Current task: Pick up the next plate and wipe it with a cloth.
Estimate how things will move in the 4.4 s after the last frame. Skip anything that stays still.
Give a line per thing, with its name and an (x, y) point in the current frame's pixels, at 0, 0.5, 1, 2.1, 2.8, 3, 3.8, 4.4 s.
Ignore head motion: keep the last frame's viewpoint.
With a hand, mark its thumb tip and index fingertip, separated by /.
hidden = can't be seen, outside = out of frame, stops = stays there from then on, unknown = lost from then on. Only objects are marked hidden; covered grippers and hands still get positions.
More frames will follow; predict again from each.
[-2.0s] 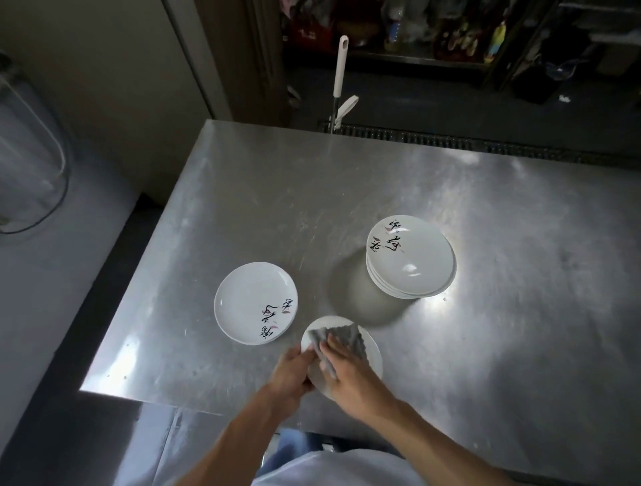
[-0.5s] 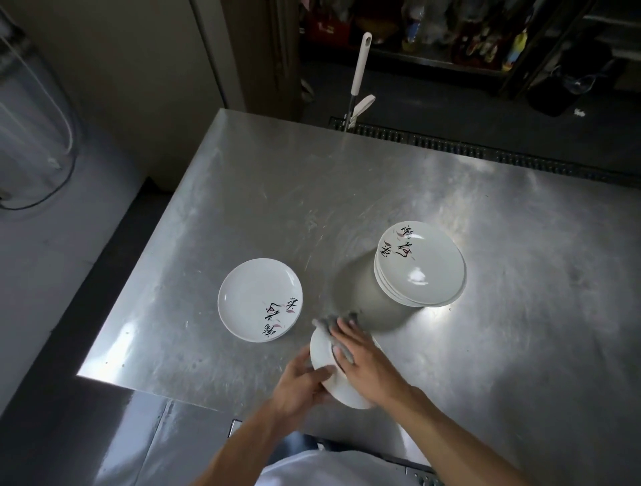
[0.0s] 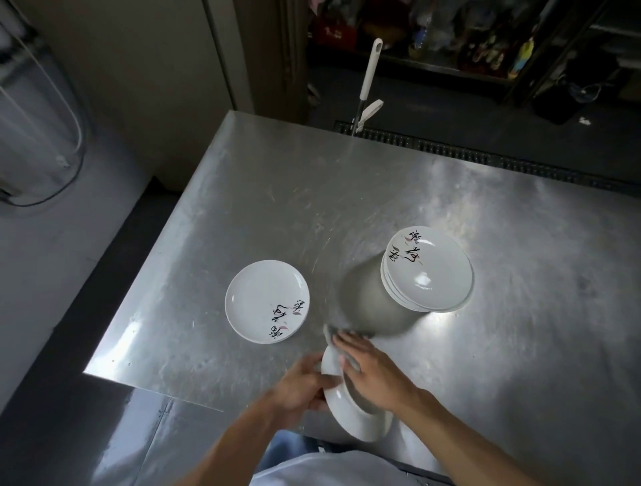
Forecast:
white plate with black calligraphy: (357, 391) (346, 372) (353, 384) (354, 381) (341, 351) (344, 354) (349, 360) (357, 379)
gray cloth: (340, 341) (331, 338) (329, 349) (348, 337) (355, 329) (338, 333) (366, 330) (360, 335)
left hand: (342, 384)/(346, 368) (341, 372)/(340, 356) (341, 385)/(339, 364) (343, 378)/(341, 356) (339, 368)/(342, 351) (342, 366)/(341, 344) (347, 375)/(347, 353) (344, 375)/(340, 354)
right hand: (341, 353)/(334, 330) (335, 360)/(328, 336) (334, 366)/(324, 341) (347, 345)/(342, 323) (354, 339)/(350, 319) (341, 350)/(335, 328) (368, 335)/(365, 319) (360, 345)/(357, 325)

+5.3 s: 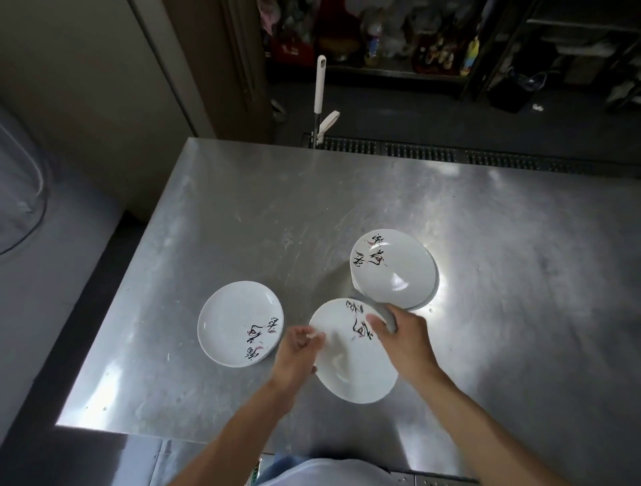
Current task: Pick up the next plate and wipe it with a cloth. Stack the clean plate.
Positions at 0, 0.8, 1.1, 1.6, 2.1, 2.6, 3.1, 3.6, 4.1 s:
white plate with black calligraphy: (354, 351) (382, 282) (385, 272) (394, 268) stops
white plate with black calligraphy: (240, 324) (240, 324) (240, 324) (240, 324) (240, 324) (240, 324) (290, 329) (367, 381) (354, 373)
gray cloth: (382, 315) (461, 294) (455, 287) (396, 291) (298, 316) (284, 319) (325, 307) (373, 363) (362, 369)
left hand: (323, 335)/(317, 334) (345, 298)/(343, 280) (359, 285)/(362, 265) (322, 293)/(315, 278) (195, 356)/(203, 347) (201, 352)/(206, 343) (255, 357)/(252, 316) (338, 404)/(342, 361) (324, 397)/(325, 356)
right hand: (369, 319)/(366, 305) (470, 278)/(471, 282) (465, 272)/(466, 277) (418, 278)/(404, 266) (299, 300)/(303, 296) (280, 308)/(278, 306) (327, 309)/(315, 298) (358, 373)/(357, 353) (355, 390)/(352, 369)

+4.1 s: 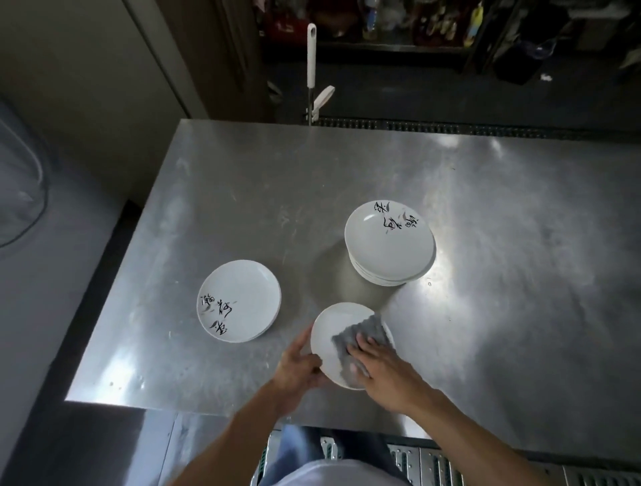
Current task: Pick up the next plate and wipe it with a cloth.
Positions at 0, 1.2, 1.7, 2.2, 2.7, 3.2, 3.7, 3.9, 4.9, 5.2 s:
white plate with black calligraphy: (352, 346) (350, 370) (334, 341) (342, 358) (340, 355) (337, 365) (334, 356) (336, 360) (337, 361) (329, 351)
gray cloth: (360, 342) (333, 336) (311, 332) (310, 345) (326, 330) (326, 333) (328, 329) (323, 331) (326, 331) (351, 325)
left hand: (322, 368)/(323, 330) (317, 365)/(327, 344) (316, 355)/(308, 339) (317, 376)/(323, 344) (323, 365)/(320, 338) (315, 381)/(316, 333) (311, 368)/(314, 337) (315, 373)/(319, 340) (313, 372)/(323, 340) (309, 369)/(309, 336)
right hand: (352, 361)/(350, 342) (328, 352)/(322, 338) (318, 347)/(310, 331) (327, 361)/(308, 338) (333, 348)/(325, 323) (349, 352)/(320, 329) (353, 346)/(326, 317) (346, 353)/(315, 329) (346, 353)/(318, 327) (354, 342)/(335, 318)

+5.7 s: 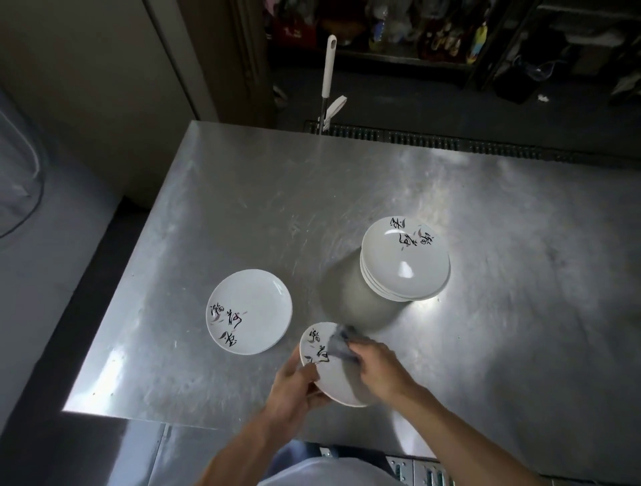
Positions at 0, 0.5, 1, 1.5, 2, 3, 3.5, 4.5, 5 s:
white plate with black calligraphy: (340, 364) (336, 348) (348, 351) (345, 370) (344, 373) (343, 382) (331, 335) (327, 375) (322, 365)
gray cloth: (348, 343) (344, 360) (366, 309) (336, 356) (332, 349) (326, 343) (316, 338) (346, 332) (330, 332)
left hand: (320, 379)/(326, 350) (311, 353)/(316, 335) (331, 354)/(319, 359) (322, 367)/(331, 362) (321, 366)/(328, 362) (331, 365)/(329, 351) (327, 361)/(318, 343) (323, 373)/(313, 350) (312, 357)/(312, 359)
right hand: (364, 362)/(342, 343) (351, 373)/(364, 375) (371, 322)/(377, 323) (345, 373)/(319, 347) (332, 364)/(314, 338) (340, 356)/(319, 335) (332, 353)/(311, 330) (353, 342)/(342, 335) (348, 344)/(330, 322)

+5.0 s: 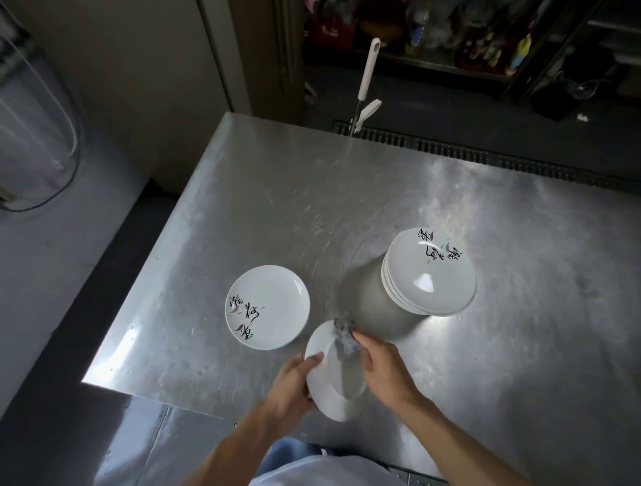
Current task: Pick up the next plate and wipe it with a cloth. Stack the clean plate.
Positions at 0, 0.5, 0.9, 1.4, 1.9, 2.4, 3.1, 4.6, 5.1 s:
white plate with black calligraphy: (337, 370) (360, 378) (361, 391) (352, 387) (352, 393) (354, 353) (374, 336) (427, 269) (430, 268)
gray cloth: (347, 337) (338, 352) (344, 350) (332, 354) (335, 355) (348, 360) (386, 336) (473, 302) (346, 299)
left hand: (328, 360)/(326, 362) (342, 384)/(339, 361) (338, 394)/(338, 372) (344, 377)/(338, 356) (344, 385)/(340, 361) (340, 350)/(342, 341) (366, 318)/(371, 327) (402, 260)/(397, 256) (323, 281)/(326, 279)
right hand: (364, 351)/(347, 327) (358, 363)/(333, 344) (364, 359)/(342, 341) (359, 363)/(332, 345) (358, 369)/(333, 346) (361, 385)/(340, 356) (397, 352)/(394, 343) (480, 285)/(477, 277) (357, 291)/(350, 272)

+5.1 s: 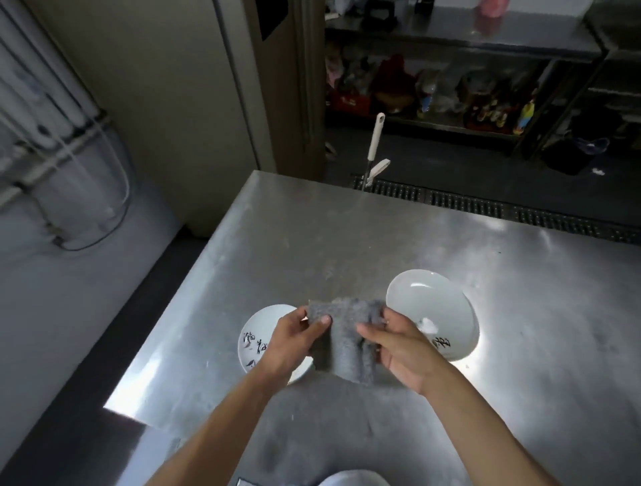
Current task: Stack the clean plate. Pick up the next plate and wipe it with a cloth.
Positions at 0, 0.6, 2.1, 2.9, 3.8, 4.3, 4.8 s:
white plate with black calligraphy: (276, 344) (276, 344) (278, 345) (327, 372) (371, 430) (370, 429) (363, 420)
gray cloth: (346, 337) (283, 364) (317, 352) (363, 354) (371, 403) (353, 416) (344, 414)
left hand: (325, 319)/(328, 317) (265, 344)/(272, 338) (236, 365)/(249, 356) (286, 373)/(290, 353) (339, 429)/(355, 399) (345, 422)/(352, 397) (339, 416)/(353, 389)
right hand: (354, 328)/(350, 311) (292, 355)/(291, 347) (317, 346)/(316, 350) (364, 360)/(364, 362) (390, 428)/(375, 390) (359, 429)/(357, 414) (356, 433)/(348, 407)

